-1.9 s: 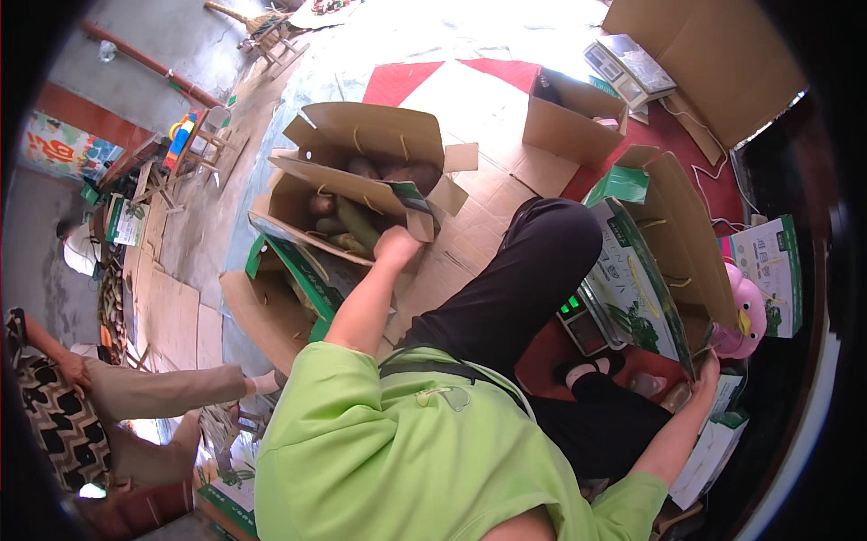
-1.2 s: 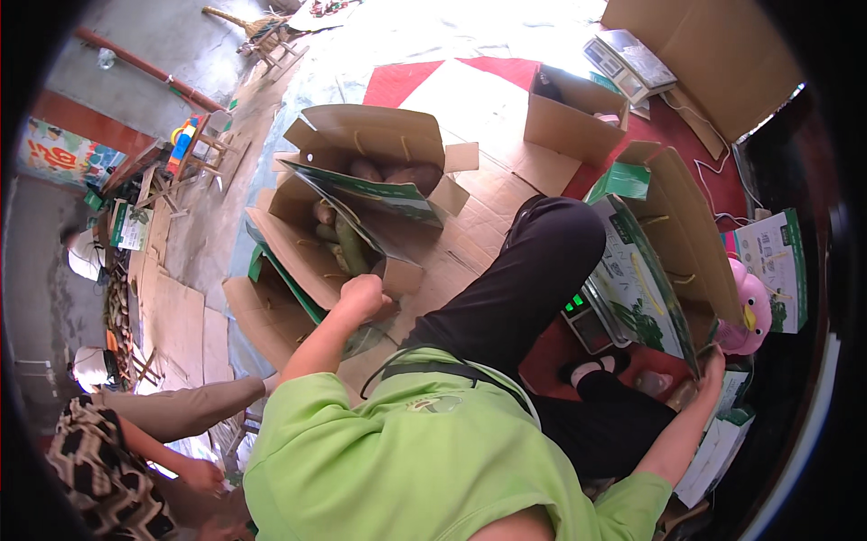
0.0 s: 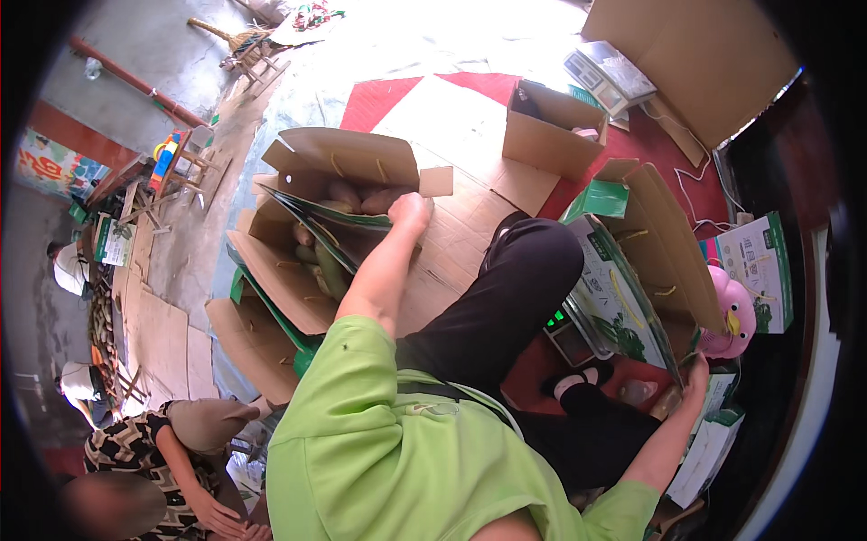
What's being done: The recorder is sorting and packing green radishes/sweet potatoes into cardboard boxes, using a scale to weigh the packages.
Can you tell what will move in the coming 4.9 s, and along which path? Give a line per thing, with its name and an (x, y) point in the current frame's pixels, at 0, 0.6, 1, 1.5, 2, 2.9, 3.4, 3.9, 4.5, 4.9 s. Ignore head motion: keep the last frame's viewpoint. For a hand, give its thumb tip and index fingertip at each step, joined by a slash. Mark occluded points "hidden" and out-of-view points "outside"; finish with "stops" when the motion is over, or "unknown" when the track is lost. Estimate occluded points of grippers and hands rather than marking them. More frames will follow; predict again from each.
green-and-white cardboard radish box: (352, 183) (341, 212) (355, 204) stops
green-and-white cardboard radish box: (639, 270) (639, 270) (639, 270) (629, 274) (625, 255) (403, 162) (379, 176) (393, 159) stops
left hand: (417, 208)/(414, 210) (376, 265)/(373, 265) (516, 189)/(517, 191) (584, 169)/(581, 184) (559, 160)/(559, 176) (315, 93)/(325, 109) (332, 99)/(332, 98) (564, 134)/(574, 131) (635, 291)/(650, 279) (582, 240)/(589, 228)
right hand: (699, 347)/(691, 350) (694, 347)/(685, 344) (692, 345)/(682, 342) (687, 348)/(677, 344) (702, 332)/(694, 325) (491, 210)/(489, 195) (536, 225)/(533, 217) (620, 260)/(618, 245) (619, 304)/(626, 286) (644, 314)/(648, 295)

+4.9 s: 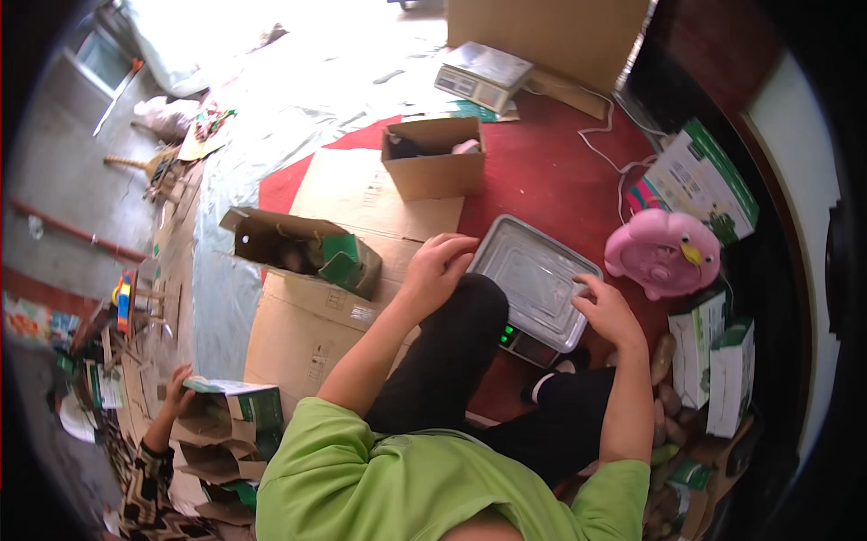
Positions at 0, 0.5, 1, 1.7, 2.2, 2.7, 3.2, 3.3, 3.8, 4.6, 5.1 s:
green-and-white cardboard radish box: (301, 252) (301, 252) (295, 250) (286, 333) (269, 411) (334, 420) hidden hidden hidden hidden hidden
green-and-white cardboard radish box: (730, 379) (730, 379) (730, 379) (730, 379) (730, 379) (730, 379) (730, 379) (730, 379) (730, 379) (732, 394) (726, 397)
left hand: (474, 265)/(478, 250) (435, 316)/(436, 299) (332, 290)/(324, 275) (276, 401)/(278, 402) (243, 435)/(246, 430) (396, 282)/(379, 300) (564, 320)/(579, 310) (549, 321)/(560, 311) (536, 330)/(541, 321) (545, 328)/(551, 322) (556, 313)/(553, 309)
right hand: (576, 303)/(576, 281) (571, 302)/(570, 282) (572, 299)/(570, 281) (573, 301)/(574, 283) (557, 297)/(560, 277) (558, 292)/(564, 270) (654, 288)/(657, 273) (666, 304)/(670, 295) (719, 344)/(720, 340) (713, 370)/(718, 374) (720, 354)/(727, 361)

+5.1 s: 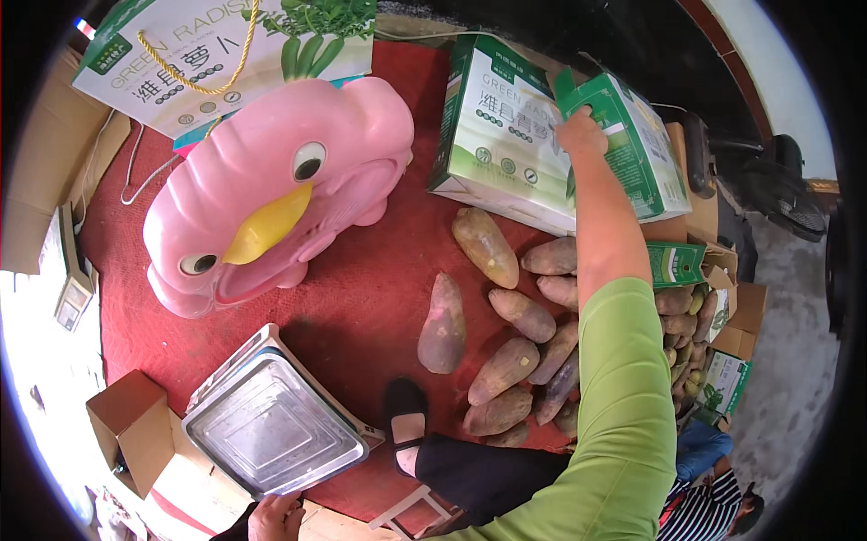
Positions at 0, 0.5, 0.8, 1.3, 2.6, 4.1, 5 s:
green-and-white cardboard radish box: (623, 146) (653, 151) (692, 132) hidden (223, 496) outside outside
long reddish-brown radish: (555, 352) (555, 352) (555, 352) (555, 352) (555, 352) (555, 352) (532, 350)
stubby brown radish: hidden hidden hidden hidden outside (505, 454) (508, 451)
left hand: (298, 509)/(294, 497) (303, 534)/(298, 519) outside outside outside outside outside
right hand: (561, 125)/(583, 118) (633, 134)/(642, 131) (763, 150)/(767, 144) unknown

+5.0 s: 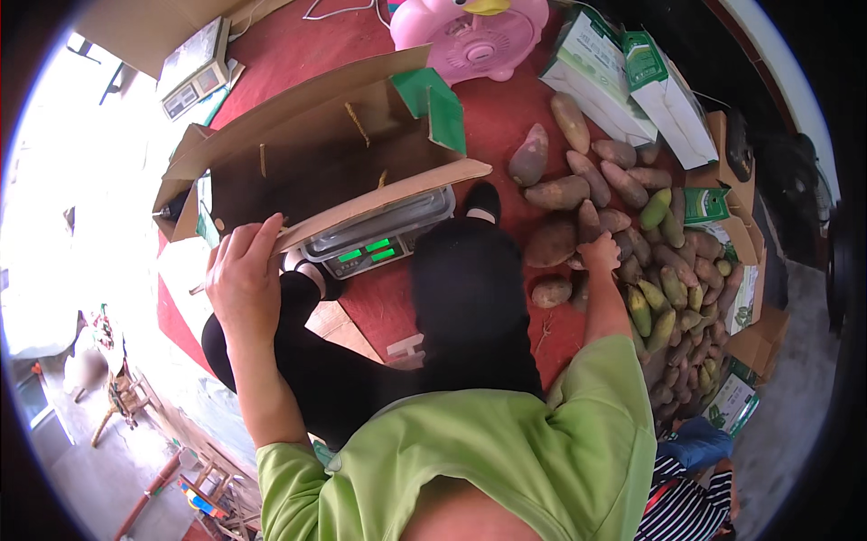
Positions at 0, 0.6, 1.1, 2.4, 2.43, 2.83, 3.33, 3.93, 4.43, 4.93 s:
green-and-white cardboard radish box: (322, 160) (313, 173) (307, 163) (340, 157) (335, 158) (349, 167) (347, 163) (331, 160) (320, 167) (309, 165)
long reddish-brown radish: (588, 223) (550, 125) (309, 174) hidden hidden hidden hidden hidden hidden hidden
stubby brown radish: (551, 292) (551, 292) (551, 292) (551, 292) (551, 292) (551, 292) (549, 289) (539, 288) (561, 157) (327, 168)
left hand: (273, 243)/(276, 223) (277, 243)/(285, 233) (283, 242)/(288, 236) (278, 243)/(279, 230) (276, 244)/(277, 231) (272, 239)/(273, 228) (265, 245)/(268, 232) (277, 259)/(283, 243) (288, 254)/(291, 246) (282, 252)/(287, 245)
right hand: (582, 251)/(605, 237) (563, 173)/(575, 112) (373, 179)/(342, 139) (558, 176)/(558, 160) (556, 195)/(557, 181) (509, 312)/(520, 300) (538, 292)/(556, 299) (534, 282)/(554, 284) (553, 204)/(588, 130) (372, 172)/(333, 133)

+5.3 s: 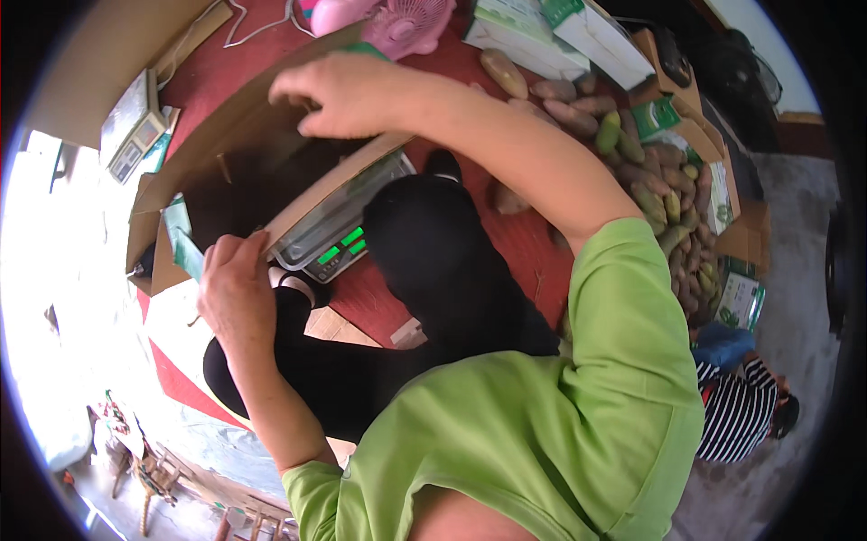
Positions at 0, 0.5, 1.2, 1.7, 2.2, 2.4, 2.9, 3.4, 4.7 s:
green-and-white cardboard radish box: (278, 162) (292, 157) (307, 149) (291, 145) (277, 172) (273, 149) (287, 141) (292, 150) (286, 153)
greenish-brown radish: (497, 285) (497, 285) (489, 298) (515, 191) (338, 59) (239, 151) hidden hidden hidden
left hand: (261, 251)/(262, 236) (249, 253)/(251, 237) (250, 253)/(251, 237) (249, 260)/(253, 237) (261, 257)/(262, 241) (262, 253)/(263, 235) (257, 258)/(258, 237) (254, 254)/(254, 237) (261, 269)/(262, 244)
right hand: (314, 118)/(289, 95) (494, 200)/(494, 186) (486, 309)/(487, 289) (513, 196)/(527, 179) (360, 86)/(358, 6) (266, 186)/(239, 132) (258, 223)/(253, 215) (381, 77)/(372, 57) (549, 219)/(571, 205)

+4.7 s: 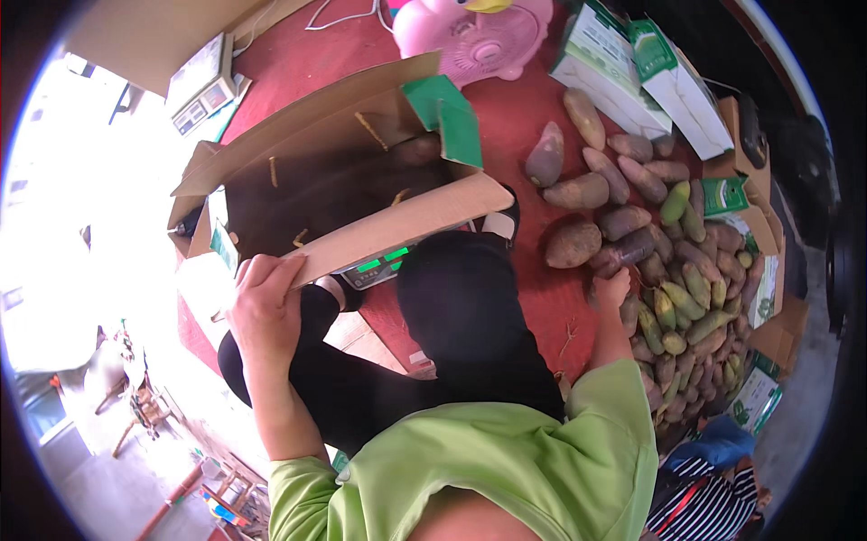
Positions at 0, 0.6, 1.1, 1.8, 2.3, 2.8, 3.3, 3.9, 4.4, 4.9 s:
green-and-white cardboard radish box: (339, 173) (323, 183) (321, 186) (326, 188) (352, 176) (358, 177) (358, 173) (344, 176) (326, 184) (314, 177)
oblong brown radish: (607, 284) (605, 187) (277, 196) hidden hidden hidden hidden hidden hidden hidden
oval brown radish: (629, 314) (629, 314) (629, 314) (629, 314) (629, 314) (591, 315) (563, 292) (558, 296) (581, 137) (278, 219)
left hand: (293, 283)/(298, 261) (301, 280)/(306, 265) (305, 270)/(308, 257) (296, 267)/(299, 254) (283, 267)/(289, 248) (282, 259)/(288, 243) (279, 260)/(286, 244) (292, 279)/(297, 256) (298, 282)/(303, 263) (298, 274)/(306, 259)
right hand: (594, 278)/(620, 268) (616, 206)/(651, 166) (323, 195)/(290, 151) (368, 148)/(353, 102) (559, 250)/(563, 239) (589, 315)/(611, 314) (570, 300)/(600, 299) (554, 294)/(568, 288) (574, 187)/(605, 106) (336, 214)/(310, 186)

